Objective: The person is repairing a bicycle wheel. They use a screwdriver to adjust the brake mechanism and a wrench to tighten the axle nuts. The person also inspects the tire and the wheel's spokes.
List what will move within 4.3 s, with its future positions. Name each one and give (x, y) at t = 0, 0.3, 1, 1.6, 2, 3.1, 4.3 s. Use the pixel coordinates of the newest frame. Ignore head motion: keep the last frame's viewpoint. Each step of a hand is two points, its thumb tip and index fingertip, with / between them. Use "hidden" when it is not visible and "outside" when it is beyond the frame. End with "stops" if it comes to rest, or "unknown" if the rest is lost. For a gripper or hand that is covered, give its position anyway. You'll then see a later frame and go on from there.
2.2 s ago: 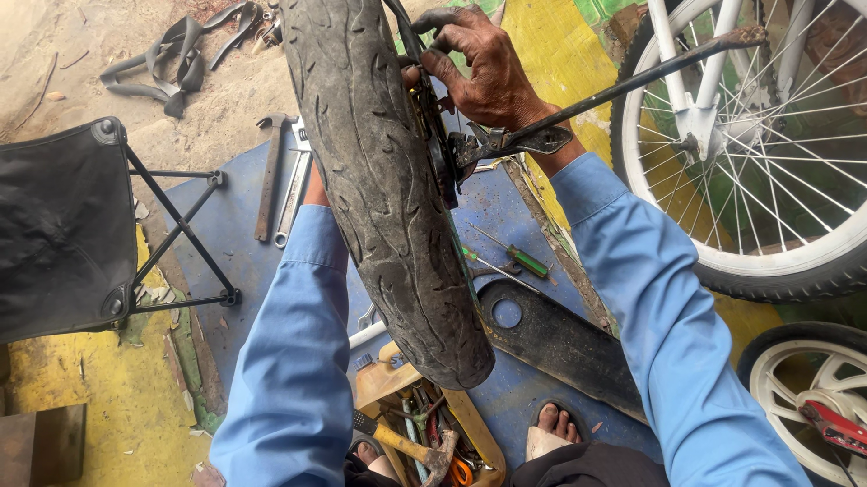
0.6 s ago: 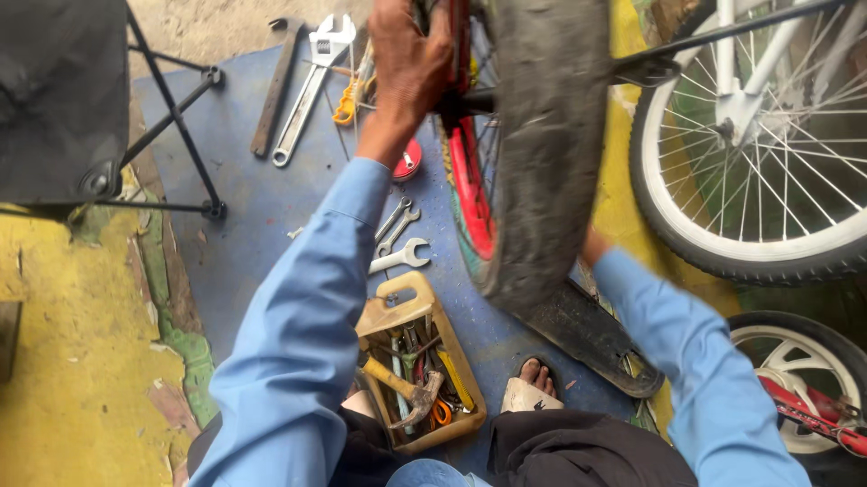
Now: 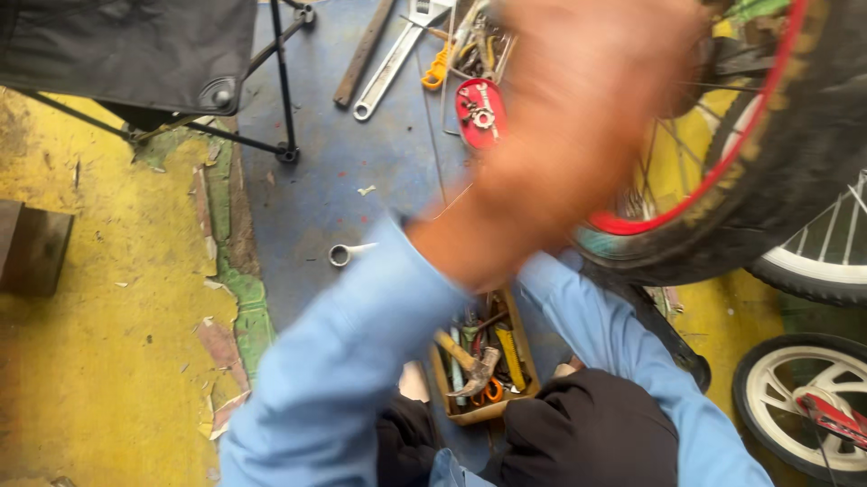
left hand: (619, 57)/(630, 50) (644, 231)/(657, 223) (663, 244)/(685, 225) (606, 58)/(571, 65) (548, 67)/(548, 56) unknown
right hand: (487, 174)/(483, 186) (501, 128)/(498, 135) (501, 227)/(497, 227) (713, 92)/(696, 92) (711, 81)/(711, 82) (585, 220)/(588, 224) (555, 233)/(549, 237)

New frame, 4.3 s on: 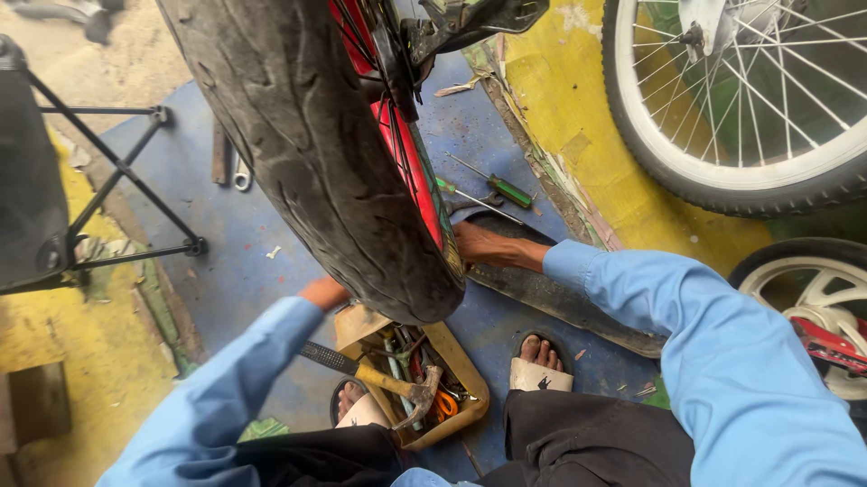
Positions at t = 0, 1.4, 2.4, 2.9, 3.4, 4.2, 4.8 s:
medium silver combination wrench: hidden (448, 158) (440, 125) (436, 108) (475, 149) (467, 148) (460, 148)
right hand: (433, 247)/(436, 250) (421, 115)/(415, 143) (422, 120)/(419, 112) (438, 111)/(427, 118) (434, 93)/(432, 123) (431, 59)/(429, 62) (422, 65)/(424, 78)

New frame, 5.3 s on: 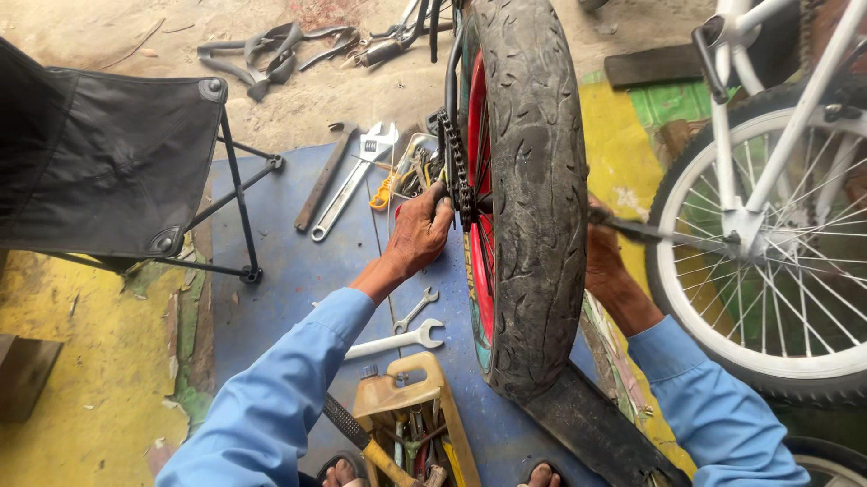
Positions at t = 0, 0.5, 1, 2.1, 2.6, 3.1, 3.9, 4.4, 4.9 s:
medium silver combination wrench: (570, 246) (576, 225) (580, 230) (565, 313) stops
left hand: (446, 200)/(446, 200) (447, 199)/(448, 203) (446, 200)/(450, 205) (464, 211)/(458, 207) (464, 212)/(458, 210) (462, 214)/(458, 208) (459, 216)/(457, 211) (455, 210)/(455, 211) (464, 213)/(460, 208)
right hand: (583, 213)/(551, 199) (555, 209)/(552, 197) (556, 213)/(553, 196) (569, 210)/(557, 207) (558, 205)/(550, 197) (610, 203)/(575, 217) (616, 225)/(612, 251) (558, 187)/(549, 208) (549, 190)/(558, 209)

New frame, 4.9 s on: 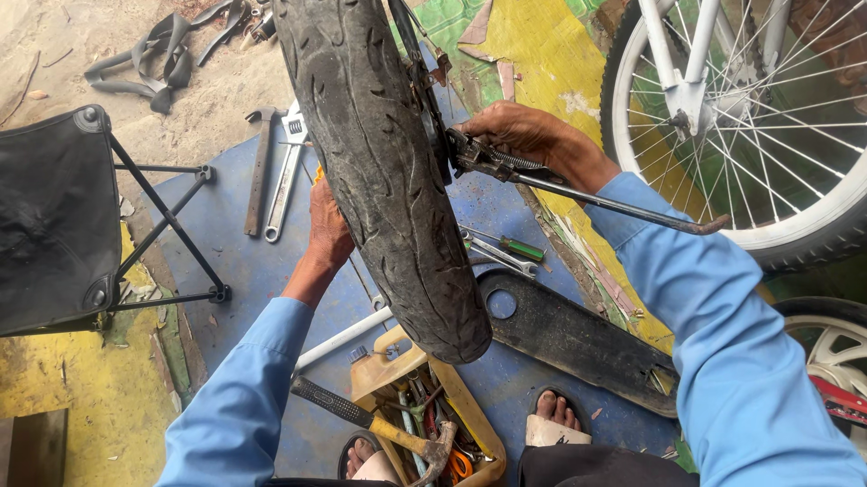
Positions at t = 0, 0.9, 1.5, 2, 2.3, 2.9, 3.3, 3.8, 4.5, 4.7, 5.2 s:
black metal bicycle kickstand: (596, 200) (596, 200) (596, 200) (596, 200) (596, 200) (587, 227) (585, 229) (505, 202) stops
left hand: (374, 186)/(372, 180) (370, 182)/(371, 177) (350, 168)/(361, 154) (347, 172)/(361, 161) (349, 175)/(360, 171) (348, 174)/(364, 167) (349, 170)/(361, 157) (350, 171)/(364, 160) (357, 174)/(362, 179) (360, 173)/(361, 156) (355, 170)/(365, 157)
right hand: (465, 129)/(481, 147) (459, 131)/(474, 145) (459, 130)/(470, 139) (456, 129)/(465, 138) (451, 128)/(464, 146) (463, 130)/(474, 133) (459, 135)/(480, 139) (462, 142)/(477, 151) (482, 140)/(489, 147) (474, 141)/(478, 142) (467, 147)/(467, 138)

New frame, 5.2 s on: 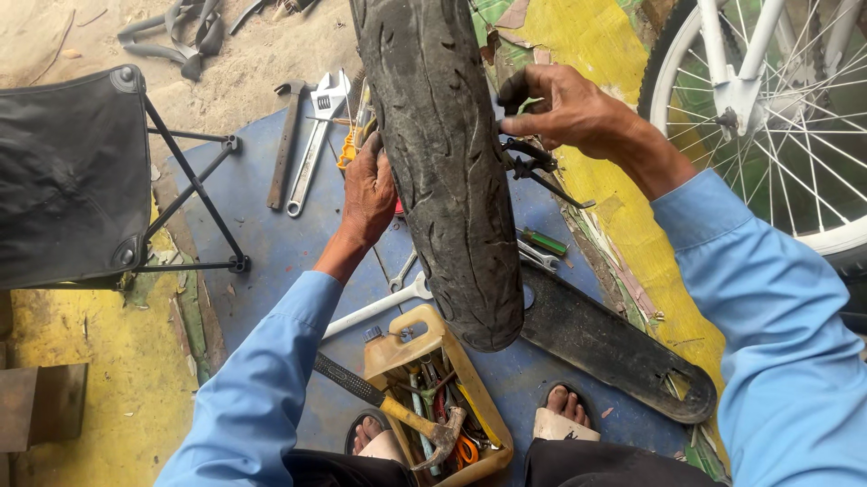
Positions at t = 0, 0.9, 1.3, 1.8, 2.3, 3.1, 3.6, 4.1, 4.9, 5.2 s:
left hand: (392, 145)/(402, 132) (387, 149)/(396, 148) (387, 148)/(396, 151) (386, 149)/(396, 153) (386, 149)/(399, 150) (383, 146)/(399, 143) (388, 142)/(400, 131) stops

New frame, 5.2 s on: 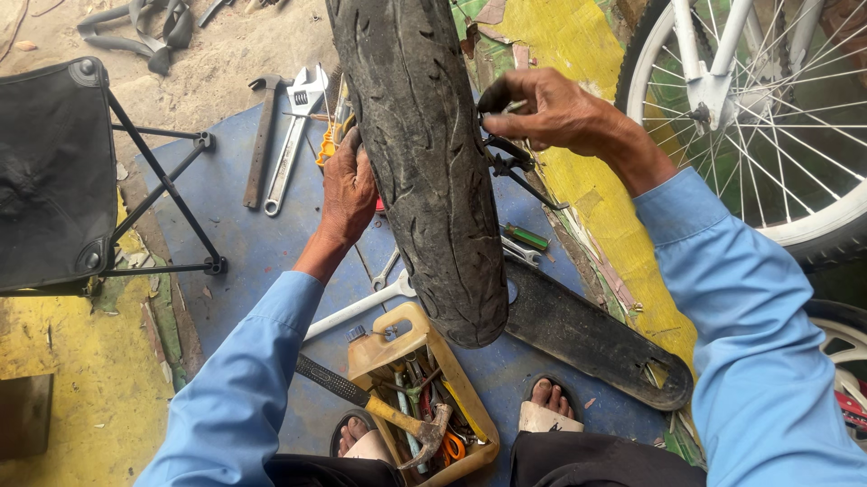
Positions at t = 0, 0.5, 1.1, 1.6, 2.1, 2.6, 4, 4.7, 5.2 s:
left hand: (372, 140)/(383, 125) (369, 142)/(380, 128) (364, 146)/(380, 129) (367, 143)/(384, 130) (375, 141)/(384, 128) (377, 143)/(383, 123) (378, 143)/(384, 123) (374, 149)/(383, 147) (379, 149)/(379, 133)
right hand: (492, 120)/(499, 122) (489, 120)/(500, 127) (487, 121)/(501, 124) (490, 125)/(487, 121) (490, 133)/(485, 113) (490, 126)/(485, 116) (492, 125)/(495, 123) (503, 124)/(492, 117) (509, 126)/(519, 144)

